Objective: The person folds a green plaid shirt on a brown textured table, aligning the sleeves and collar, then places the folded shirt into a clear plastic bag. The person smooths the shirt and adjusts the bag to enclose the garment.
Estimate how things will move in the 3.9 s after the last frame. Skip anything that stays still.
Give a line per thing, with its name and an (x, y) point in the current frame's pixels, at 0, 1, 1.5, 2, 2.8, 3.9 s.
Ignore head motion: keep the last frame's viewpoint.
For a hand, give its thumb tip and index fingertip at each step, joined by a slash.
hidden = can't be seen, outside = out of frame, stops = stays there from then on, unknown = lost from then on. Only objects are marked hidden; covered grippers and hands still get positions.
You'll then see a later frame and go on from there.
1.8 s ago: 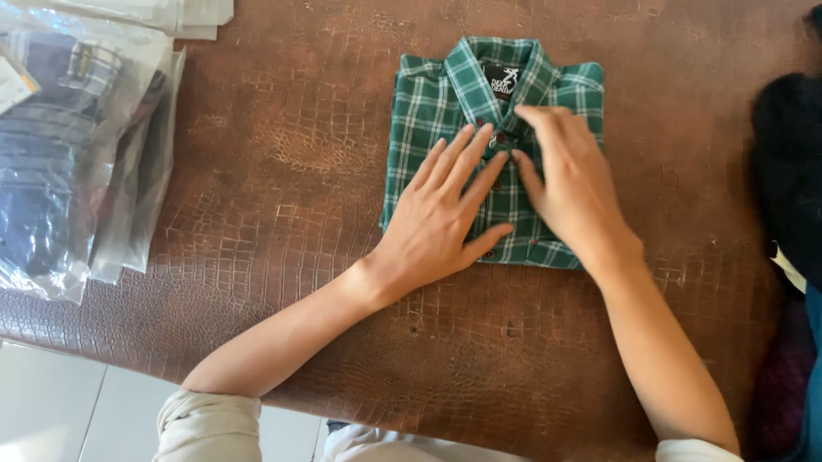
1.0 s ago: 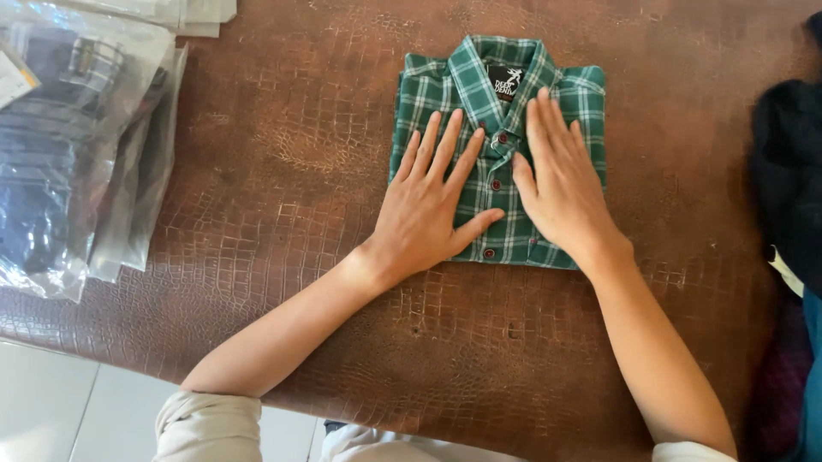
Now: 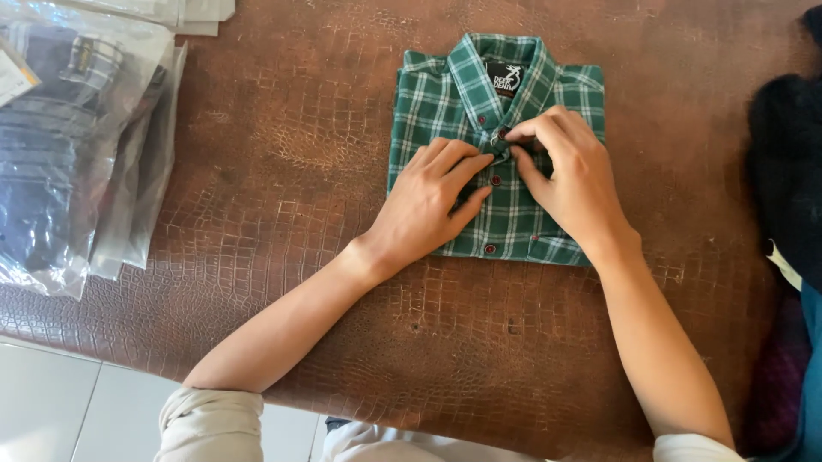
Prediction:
left hand: (488, 190)/(491, 164) (481, 188)/(493, 159) (481, 191)/(491, 167) (479, 194)/(481, 154) (467, 164)/(422, 89) (471, 118)/(408, 42)
right hand: (509, 150)/(508, 138) (509, 133)/(514, 137) (492, 152)/(510, 144) (505, 149)/(508, 149) (541, 132)/(563, 81) (544, 120)/(588, 70)

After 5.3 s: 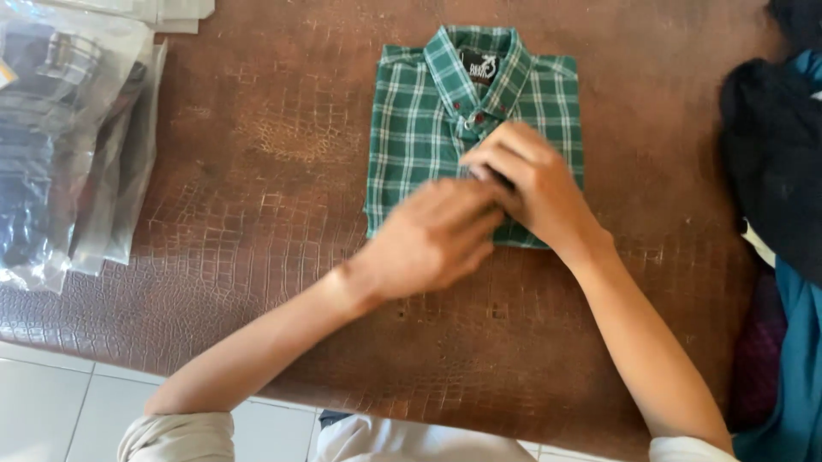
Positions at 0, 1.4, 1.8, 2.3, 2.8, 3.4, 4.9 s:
green plaid shirt: (475, 144) (475, 144) (488, 142) (489, 144) (492, 155) (492, 155) (486, 147)
left hand: (495, 237)/(503, 216) (410, 187)/(375, 199) (390, 188)/(382, 198) (385, 181)/(369, 209) (472, 225)/(456, 140) (480, 156)/(458, 74) (484, 25)/(474, 29)
right hand: (469, 177)/(470, 169) (401, 146)/(398, 146) (399, 149)/(394, 155) (392, 155)/(392, 140) (480, 79)/(495, 35) (547, 64)/(581, 16) (502, 30)/(510, 27)

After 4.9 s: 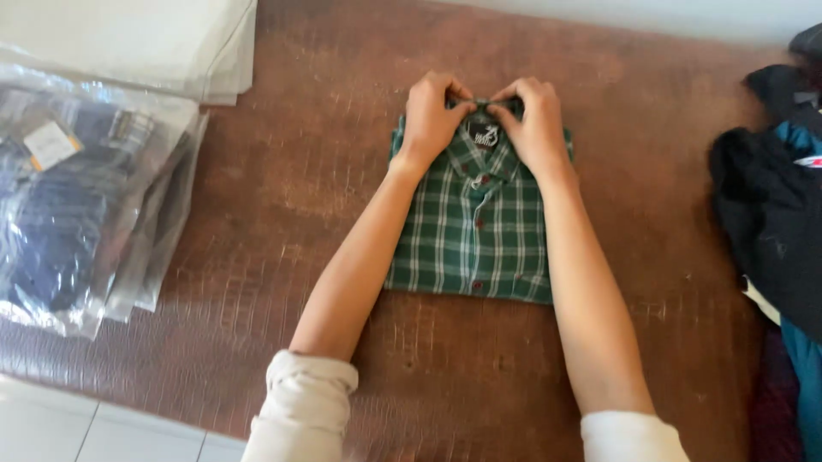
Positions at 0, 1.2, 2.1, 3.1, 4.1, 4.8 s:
left hand: (474, 101)/(465, 106) (453, 99)/(469, 94) (476, 97)/(472, 99) (461, 88)/(466, 90) (473, 93)/(471, 94) (458, 93)/(460, 92)
right hand: (490, 105)/(497, 102) (517, 108)/(496, 98) (482, 110)/(488, 103) (501, 102)/(512, 103) (508, 104)/(506, 98) (498, 102)/(509, 101)

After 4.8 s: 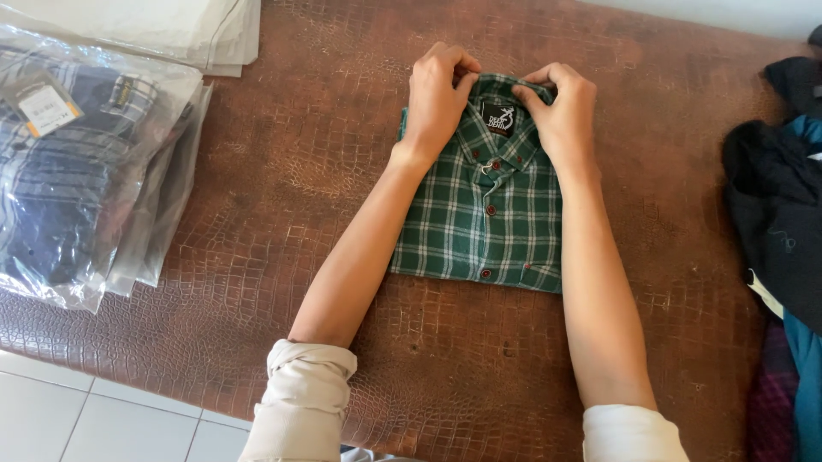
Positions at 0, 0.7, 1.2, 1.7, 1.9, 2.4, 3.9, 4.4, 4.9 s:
left hand: (473, 74)/(476, 73) (475, 58)/(494, 43) (512, 220)/(519, 165) (483, 166)/(449, 113) (473, 165)/(428, 108) (493, 176)/(477, 122) (524, 264)/(506, 243) (491, 214)/(452, 121) (442, 159)/(387, 100)
right hand: (513, 85)/(525, 84) (540, 73)/(533, 43) (525, 169)/(521, 117) (516, 163)/(547, 106) (515, 167)/(549, 113) (509, 178)/(532, 145) (498, 197)/(492, 194) (534, 167)/(549, 125) (582, 143)/(608, 113)

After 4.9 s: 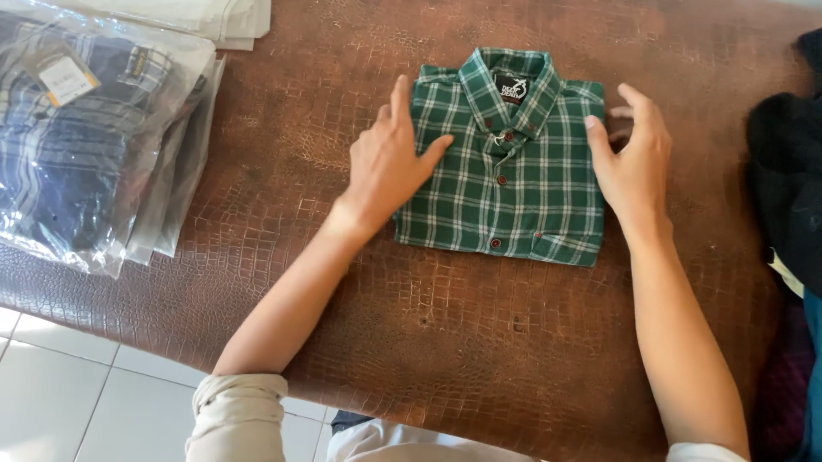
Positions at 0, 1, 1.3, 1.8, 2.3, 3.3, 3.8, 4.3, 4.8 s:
green plaid shirt: (502, 162) (495, 176) (490, 177) (503, 159) (491, 179) (493, 189) stops
left hand: (451, 136)/(397, 77) (520, 215)/(521, 187) (540, 307)/(544, 269) (491, 209)/(439, 220) (448, 158)/(429, 144) (459, 154)/(434, 75) unknown
right hand: (594, 119)/(621, 88) (606, 117)/(602, 91) (560, 152)/(546, 115) (574, 184)/(579, 176) (433, 296)/(448, 251) (515, 191)/(534, 150) (353, 112)/(357, 88) (251, 2)/(250, 3) outside

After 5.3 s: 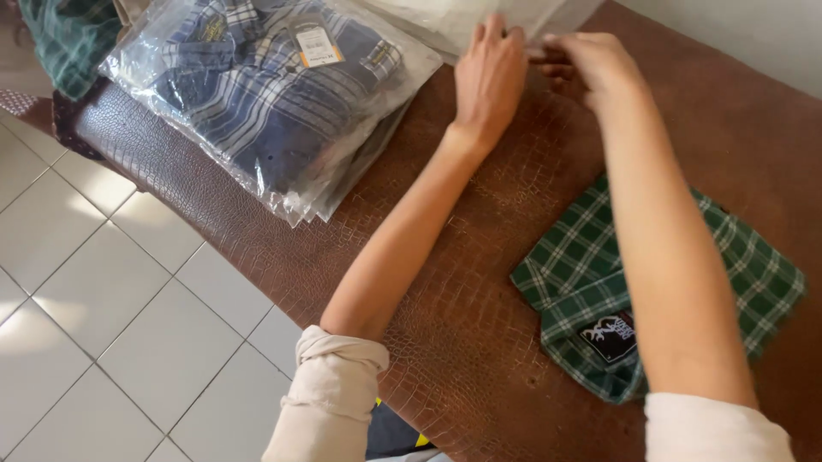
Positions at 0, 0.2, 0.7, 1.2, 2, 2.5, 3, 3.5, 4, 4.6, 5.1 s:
green plaid shirt: (652, 282) (652, 282) (652, 282) (648, 283) (661, 286) (650, 287) (644, 285) (660, 286) (682, 277) (681, 278) (670, 282)
clear plastic bag: (495, 18) (591, 31) (778, 98) (737, 107) (756, 127) (754, 132) (756, 130) (759, 135) (766, 133) (759, 130) (735, 122)
left hand: (515, 41)/(514, 45) (573, 83)/(571, 85) (677, 129)/(688, 130) (631, 113)/(648, 114) (625, 142)/(630, 130) (639, 150)/(640, 135) (645, 147)/(640, 139) (642, 153)/(639, 143) (636, 140)/(641, 136) (668, 129)/(644, 124) (658, 134)/(637, 131)
right hand: (546, 39)/(539, 41) (608, 78)/(606, 83) (741, 173)/(727, 175) (739, 213)/(738, 242) (733, 210)/(744, 214) (719, 212)/(721, 213) (750, 222)/(753, 237) (769, 247)/(788, 254) (780, 223)/(801, 232) (770, 230)/(767, 219) (765, 220)/(760, 213)

